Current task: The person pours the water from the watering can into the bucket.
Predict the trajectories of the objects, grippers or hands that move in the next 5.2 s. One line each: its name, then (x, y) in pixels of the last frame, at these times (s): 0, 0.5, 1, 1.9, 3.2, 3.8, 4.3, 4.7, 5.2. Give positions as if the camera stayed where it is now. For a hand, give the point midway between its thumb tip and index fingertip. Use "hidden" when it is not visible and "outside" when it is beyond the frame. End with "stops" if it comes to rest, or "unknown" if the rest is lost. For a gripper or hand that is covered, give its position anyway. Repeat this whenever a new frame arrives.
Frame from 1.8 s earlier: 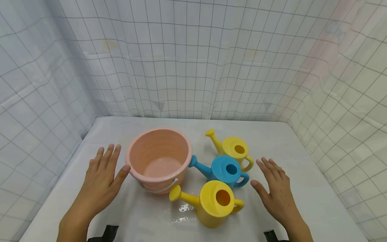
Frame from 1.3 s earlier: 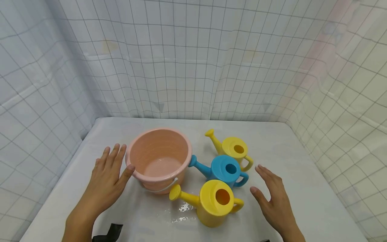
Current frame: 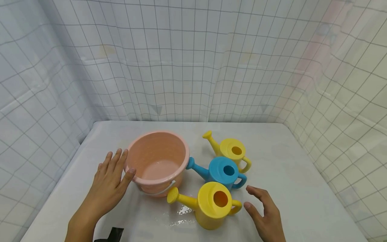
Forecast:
right hand: (239, 191) (236, 194) (233, 196) (227, 196) (224, 203) (224, 203) (226, 200) (228, 200) (233, 198)

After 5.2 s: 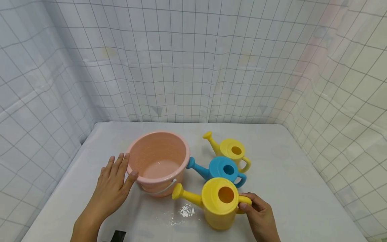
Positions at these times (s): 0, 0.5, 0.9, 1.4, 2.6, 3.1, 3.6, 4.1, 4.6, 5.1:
yellow plastic watering can: (218, 204) (224, 201) (230, 194) (229, 184) (226, 161) (222, 155) (214, 149) (209, 143) (206, 140) (205, 138)
right hand: (233, 196) (240, 192) (247, 185) (248, 176) (243, 153) (237, 146) (229, 139) (222, 131) (216, 127) (213, 123)

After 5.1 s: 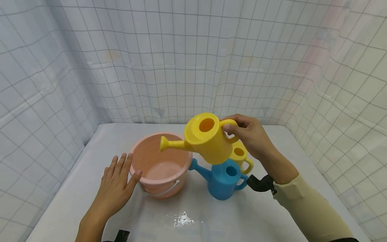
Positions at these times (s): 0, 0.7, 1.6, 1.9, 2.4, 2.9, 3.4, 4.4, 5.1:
right hand: (215, 125) (211, 123) (208, 123) (206, 122) unknown

